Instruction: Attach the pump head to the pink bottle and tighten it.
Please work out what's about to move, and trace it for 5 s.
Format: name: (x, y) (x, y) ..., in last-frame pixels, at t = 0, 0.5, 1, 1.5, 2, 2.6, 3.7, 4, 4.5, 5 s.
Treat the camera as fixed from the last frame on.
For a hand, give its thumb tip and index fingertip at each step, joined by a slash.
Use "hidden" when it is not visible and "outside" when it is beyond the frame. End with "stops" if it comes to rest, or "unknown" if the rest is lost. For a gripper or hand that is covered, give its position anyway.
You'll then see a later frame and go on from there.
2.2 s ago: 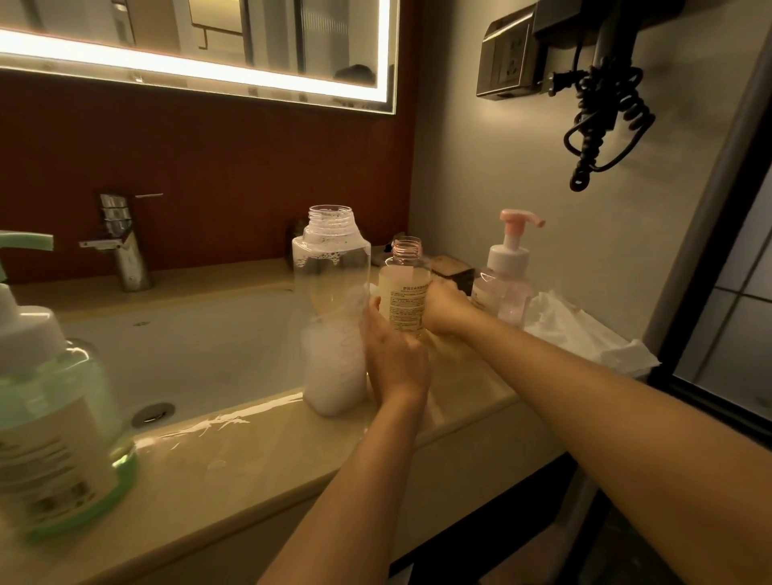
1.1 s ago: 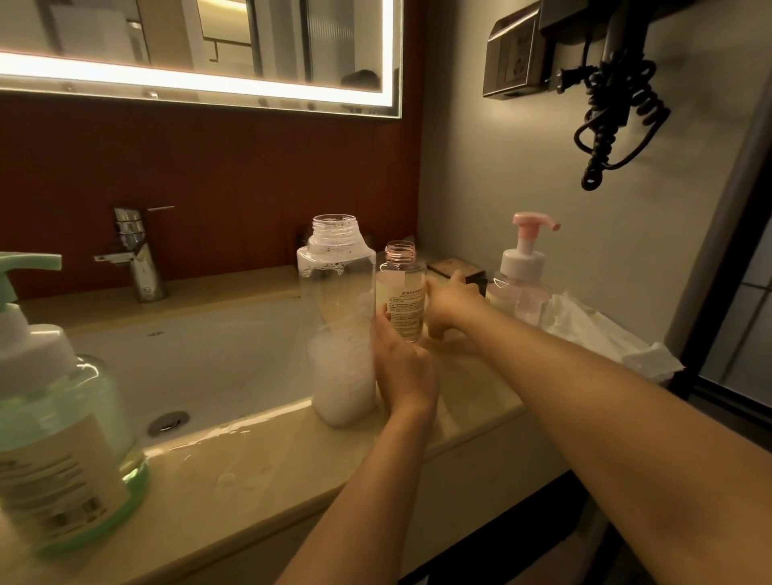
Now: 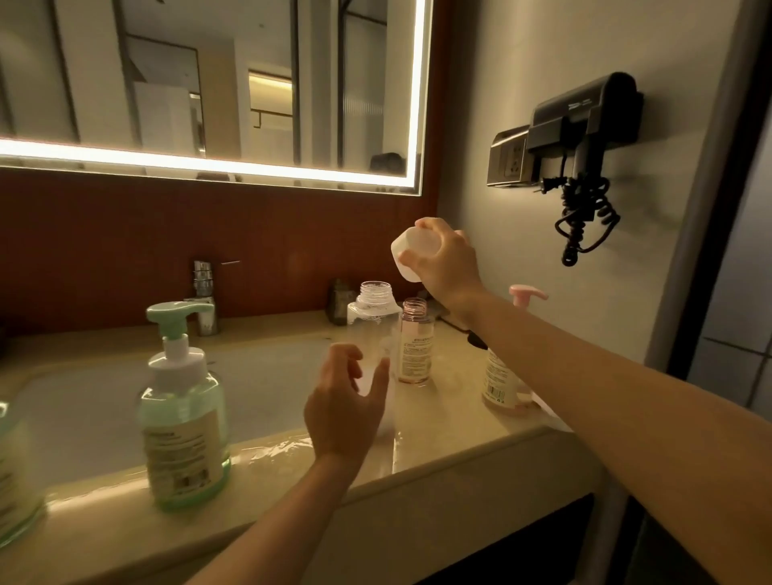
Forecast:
white bottle cap: (415, 252) (373, 285) stops
left hand: (387, 356)/(361, 354) (411, 352)/(350, 308) (406, 361)/(367, 338) (405, 364)/(367, 342) (405, 366)/(367, 344) (405, 369)/(366, 347) (403, 389)/(362, 363) stops
right hand: (400, 248)/(418, 219) (354, 276)/(357, 254) (345, 289)/(359, 262) (344, 297)/(359, 264) (345, 295)/(353, 263) (339, 301)/(345, 263) (343, 307)/(341, 267) (346, 308)/(337, 272) (349, 300)/(344, 267) (352, 301)/(341, 271)

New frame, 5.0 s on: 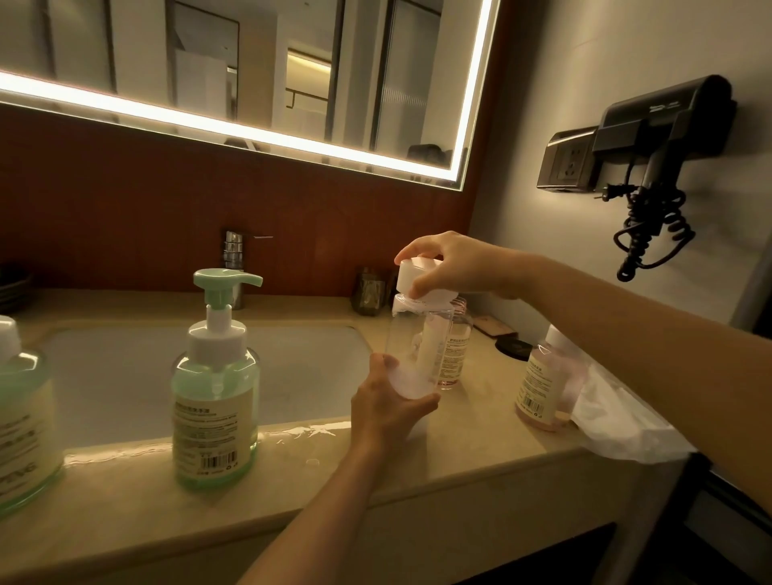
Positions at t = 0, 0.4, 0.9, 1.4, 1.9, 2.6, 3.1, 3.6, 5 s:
tall clear plastic bottle: (415, 355) (415, 356) (415, 355) (415, 355) (415, 355) (415, 356) (416, 355) (416, 355) (490, 350)
white bottle cap: (421, 279) (420, 279) (421, 280) (422, 282) (424, 280) (421, 282) (424, 282) (428, 284) (506, 285)
left hand: (442, 392)/(399, 357) (441, 391)/(400, 358) (441, 392)/(400, 357) (440, 392)/(399, 358) (440, 392)/(399, 358) (441, 392)/(399, 359) (441, 392)/(399, 359) (441, 394)/(400, 360) (399, 338)/(379, 330)
right hand: (403, 291)/(391, 259) (393, 282)/(400, 255) (395, 288)/(414, 266) (397, 295)/(406, 254) (392, 286)/(401, 244) (400, 298)/(403, 257) (397, 278)/(425, 255) (406, 295)/(409, 259) (471, 314)/(521, 268)

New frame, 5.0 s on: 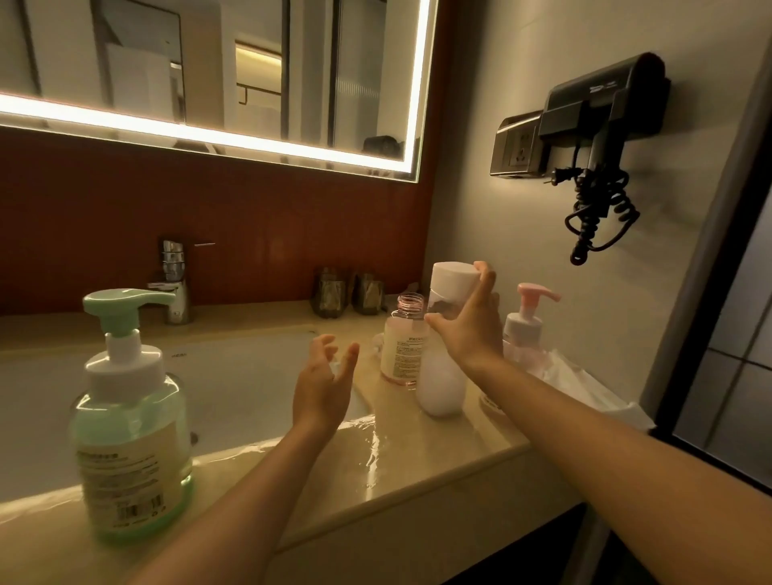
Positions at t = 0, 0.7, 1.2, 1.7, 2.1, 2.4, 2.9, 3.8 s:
pink soap bottle: (404, 344) (404, 344) (401, 345) (387, 365) (387, 365) (387, 365) (387, 365) (386, 378)
pink and white pump head: (378, 343) (378, 343) (362, 325) (346, 282) (357, 263) (385, 251) (437, 214) (390, 302)
left hand: (353, 342)/(334, 335) (352, 351)/(344, 358) (324, 345)/(333, 357) (309, 326)/(325, 332) (318, 317)/(335, 324) (341, 301)/(357, 308) (357, 317)/(354, 321) (411, 382)/(375, 344)
right hand: (427, 310)/(474, 260) (384, 288)/(396, 252) (385, 310)/(392, 289) (369, 311)/(375, 306) (363, 266)/(390, 264) (366, 248)/(392, 244) (412, 216)/(440, 194) (369, 316)/(392, 284)

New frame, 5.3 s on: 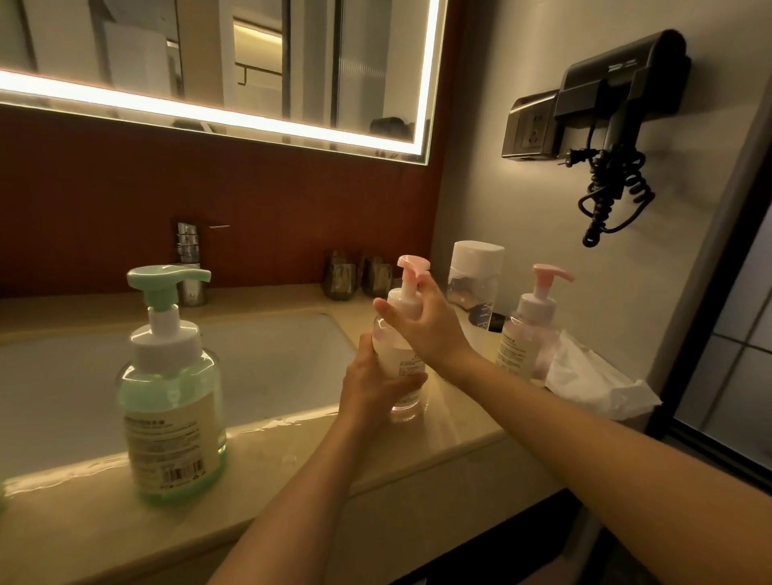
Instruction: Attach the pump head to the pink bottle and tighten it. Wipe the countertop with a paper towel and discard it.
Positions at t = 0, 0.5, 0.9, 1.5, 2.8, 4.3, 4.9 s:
pink soap bottle: (401, 364) (400, 365) (401, 364) (401, 363) (399, 366) (427, 349) (442, 333)
pink and white pump head: (407, 297) (408, 296) (407, 296) (404, 295) (406, 295) (429, 294) (444, 282)
left hand: (425, 371)/(386, 330) (426, 372)/(387, 331) (425, 372)/(386, 331) (424, 374)/(385, 333) (428, 374)/(387, 331) (450, 372)/(409, 321) (461, 363)/(412, 301)
right hand: (373, 296)/(407, 263) (382, 281)/(417, 263) (379, 295)/(415, 274) (372, 298)/(399, 292) (370, 287)/(399, 290) (595, 358)/(605, 351) (555, 397)/(569, 393)

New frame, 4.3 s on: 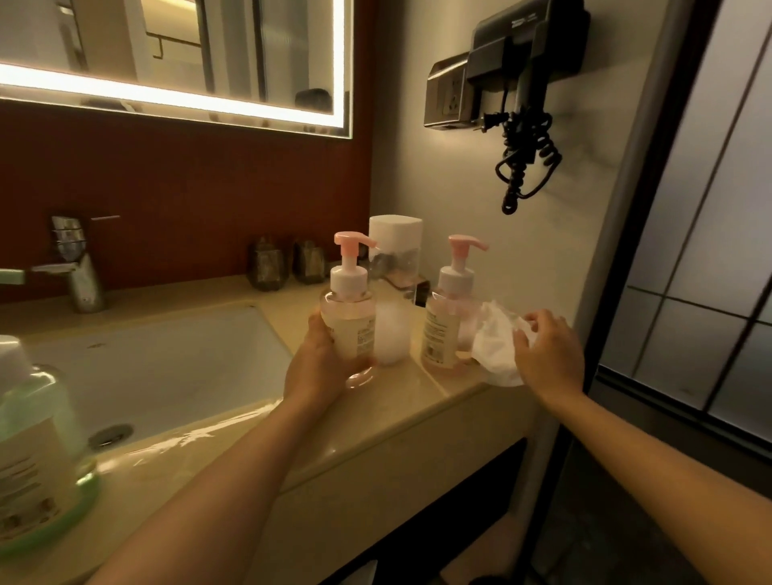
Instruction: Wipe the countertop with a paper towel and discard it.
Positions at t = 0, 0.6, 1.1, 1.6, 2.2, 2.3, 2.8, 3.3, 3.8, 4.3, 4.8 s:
pink soap bottle: (350, 334) (371, 315) (367, 308) stops
pink and white pump head: (349, 275) (369, 261) stops
white paper towel: (501, 343) (504, 335) (505, 342) (463, 344) (380, 368) (374, 394) (324, 428) (339, 413) (370, 401) (347, 380) (322, 345)
left hand: (375, 355)/(329, 306) (391, 344)/(337, 284) (374, 322)/(360, 288) (449, 329)/(441, 313) (352, 405)/(351, 405) (323, 388)/(323, 391) (293, 398)/(280, 397) (290, 392)/(301, 375) (327, 389)/(329, 397) (331, 382)/(330, 364) (308, 344)/(314, 330)
right hand: (517, 326)/(526, 317) (482, 369)/(497, 362) (526, 328)/(522, 338) (485, 235)/(470, 251) (404, 270)/(389, 279) (403, 282)/(391, 294) (398, 362)/(387, 363) (400, 345)/(395, 357) (421, 342)/(416, 328) (352, 382)/(358, 360) (325, 351)/(337, 334)

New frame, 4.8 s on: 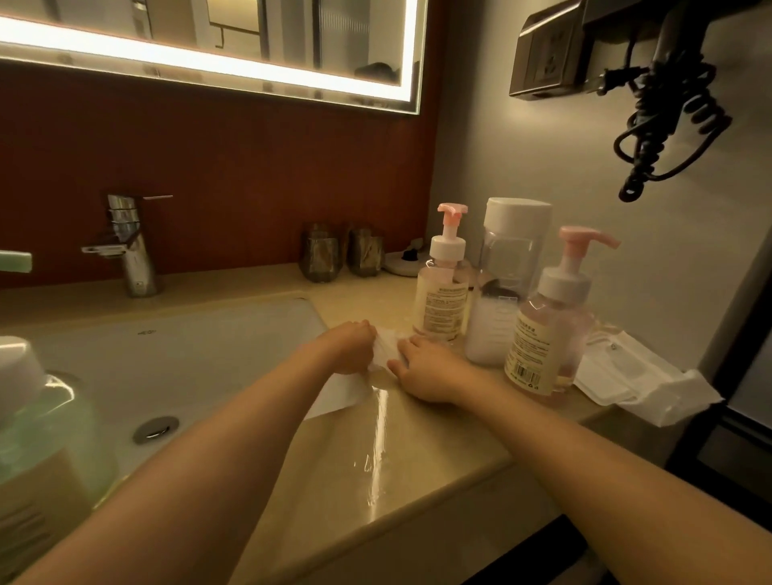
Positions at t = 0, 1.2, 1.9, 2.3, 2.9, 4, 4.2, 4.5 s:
white paper towel: (384, 352) (341, 498) (325, 525) stops
green soap pump bottle: (42, 470) (42, 470) (42, 470) outside outside outside outside outside
left hand: (365, 347)/(370, 331) (322, 449)/(327, 382) outside outside outside unknown
right hand: (386, 358)/(398, 338) (370, 417)/(380, 372) outside/(35, 422) outside outside outside outside outside

